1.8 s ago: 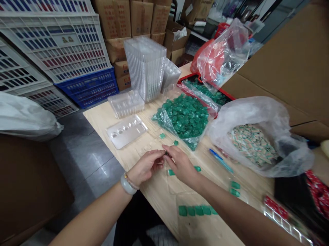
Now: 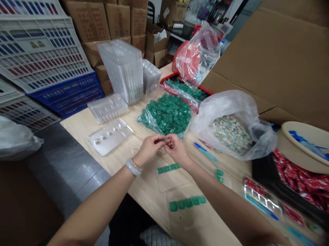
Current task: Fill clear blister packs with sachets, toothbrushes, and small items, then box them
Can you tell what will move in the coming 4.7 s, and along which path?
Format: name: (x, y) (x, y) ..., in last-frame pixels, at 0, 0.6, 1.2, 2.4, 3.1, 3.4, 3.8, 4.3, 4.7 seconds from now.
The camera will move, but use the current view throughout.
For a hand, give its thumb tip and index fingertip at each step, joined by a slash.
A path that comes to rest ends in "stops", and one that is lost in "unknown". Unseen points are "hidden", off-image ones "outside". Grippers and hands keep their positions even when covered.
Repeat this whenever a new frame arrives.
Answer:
clear blister tray with green pieces: (149, 149) (149, 149) (149, 149) (149, 149) (149, 149) (149, 149) (149, 149) (142, 155) hidden
left hand: (166, 142)/(168, 139) (162, 135)/(160, 135) (146, 144)/(149, 143) (146, 151)/(147, 147) (141, 151)/(143, 147) (136, 145)/(139, 141) (133, 156)/(136, 152) (138, 153)/(141, 147) (153, 104)/(151, 104)
right hand: (165, 145)/(164, 139) (162, 140)/(162, 136) (168, 118)/(167, 118) (155, 147)/(153, 140) (141, 151)/(145, 149) (139, 149)/(135, 145) (141, 152)/(140, 152) (145, 153)/(144, 144) (161, 98)/(158, 97)

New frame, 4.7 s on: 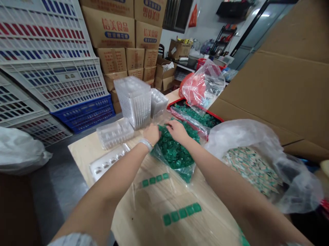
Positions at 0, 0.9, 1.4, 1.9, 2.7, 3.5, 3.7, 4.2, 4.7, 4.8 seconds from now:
clear blister tray with green pieces: hidden hidden (146, 194) (151, 195) (174, 220) (183, 220) stops
handful of green pieces: hidden hidden (119, 196) (123, 207) (150, 210) (104, 174) (105, 173) (105, 173) (105, 173) (102, 171)
left hand: (159, 131)/(157, 130) (155, 128)/(156, 128) (123, 189)/(127, 184) (130, 203)/(132, 196) (156, 212)/(158, 202) (109, 178)/(112, 178) (109, 177)/(113, 177) (109, 176)/(112, 177) stops
right hand: (168, 126)/(165, 125) (162, 130)/(159, 127) (140, 188)/(137, 186) (144, 196)/(142, 189) outside/(166, 245) (121, 171)/(119, 171) stops

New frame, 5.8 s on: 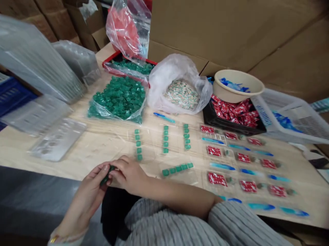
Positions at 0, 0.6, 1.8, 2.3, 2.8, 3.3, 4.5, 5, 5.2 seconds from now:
handful of green pieces: (106, 177) (111, 173) (88, 152) (96, 144) (99, 141) (94, 141) (88, 146) hidden hidden
left hand: (110, 167)/(109, 164) (110, 171)/(110, 175) (90, 143)/(93, 143) (99, 145)/(100, 141) (98, 143)/(100, 143) (91, 140)/(95, 146) (84, 145)/(90, 143) (83, 115)/(91, 116) (94, 86)/(99, 82)
right hand: (110, 173)/(105, 167) (113, 175)/(112, 175) (107, 140)/(105, 141) (102, 141)/(95, 141) (97, 145)/(104, 140) (93, 140)/(99, 136) (93, 145)/(88, 146) (104, 105)/(97, 103) (132, 49)/(127, 44)

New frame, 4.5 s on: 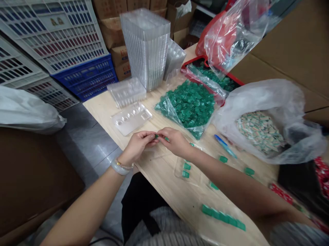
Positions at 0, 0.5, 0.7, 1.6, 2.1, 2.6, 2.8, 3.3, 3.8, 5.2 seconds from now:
left hand: (157, 135)/(158, 134) (169, 109)/(173, 111) (186, 84)/(193, 82) (149, 131)/(149, 129) (147, 137)/(149, 133) (156, 130)/(156, 131) (151, 132)/(153, 129) (150, 131)/(152, 127) (153, 131)/(156, 124) (184, 110)/(184, 115)
right hand: (160, 138)/(155, 136) (193, 108)/(188, 103) (257, 58)/(252, 50) (161, 138)/(156, 138) (157, 133)/(153, 132) (161, 131)/(158, 128) (162, 132)/(156, 132) (156, 142)/(153, 137) (183, 107)/(176, 105) (198, 103)/(195, 101)

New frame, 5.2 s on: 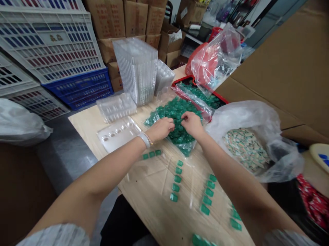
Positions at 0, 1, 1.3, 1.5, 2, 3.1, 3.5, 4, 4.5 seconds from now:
left hand: (171, 129)/(171, 133) (128, 157)/(133, 151) (128, 178)/(131, 168) (127, 175)/(130, 166) (131, 179)/(134, 170) (128, 184)/(130, 175) (137, 175)/(141, 171) (161, 122)/(166, 117) (169, 125)/(169, 123)
right hand: (185, 122)/(182, 120) (138, 169)/(134, 167) (138, 176)/(134, 173) (139, 178)/(135, 178) (135, 177)/(133, 176) (133, 183)/(130, 178) (163, 132)/(160, 132) (167, 120)/(166, 122) (171, 120)/(174, 123)

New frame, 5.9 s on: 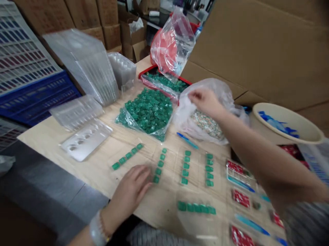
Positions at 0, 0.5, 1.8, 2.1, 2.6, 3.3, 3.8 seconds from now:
clear blister tray with green pieces: (197, 213) (197, 214) outside stops
clear blister tray with green pieces: (189, 168) (189, 168) (189, 168) (189, 168) (189, 168) (191, 163) (164, 192)
clear blister tray with green pieces: (162, 167) (158, 182) outside outside (267, 217) (273, 230) (279, 242)
clear blister tray with green pieces: (212, 170) (212, 170) (212, 170) (212, 170) (212, 170) (212, 170) (196, 202)
left hand: (149, 183)/(153, 169) (155, 237)/(163, 202) outside/(242, 243) outside/(265, 236) (252, 211)/(243, 200) (222, 210)/(218, 185) (163, 237)/(173, 223)
right hand: (192, 98)/(189, 99) outside/(202, 218) outside outside/(295, 240) (278, 215)/(275, 208) (245, 202)/(243, 186) outside/(200, 219)

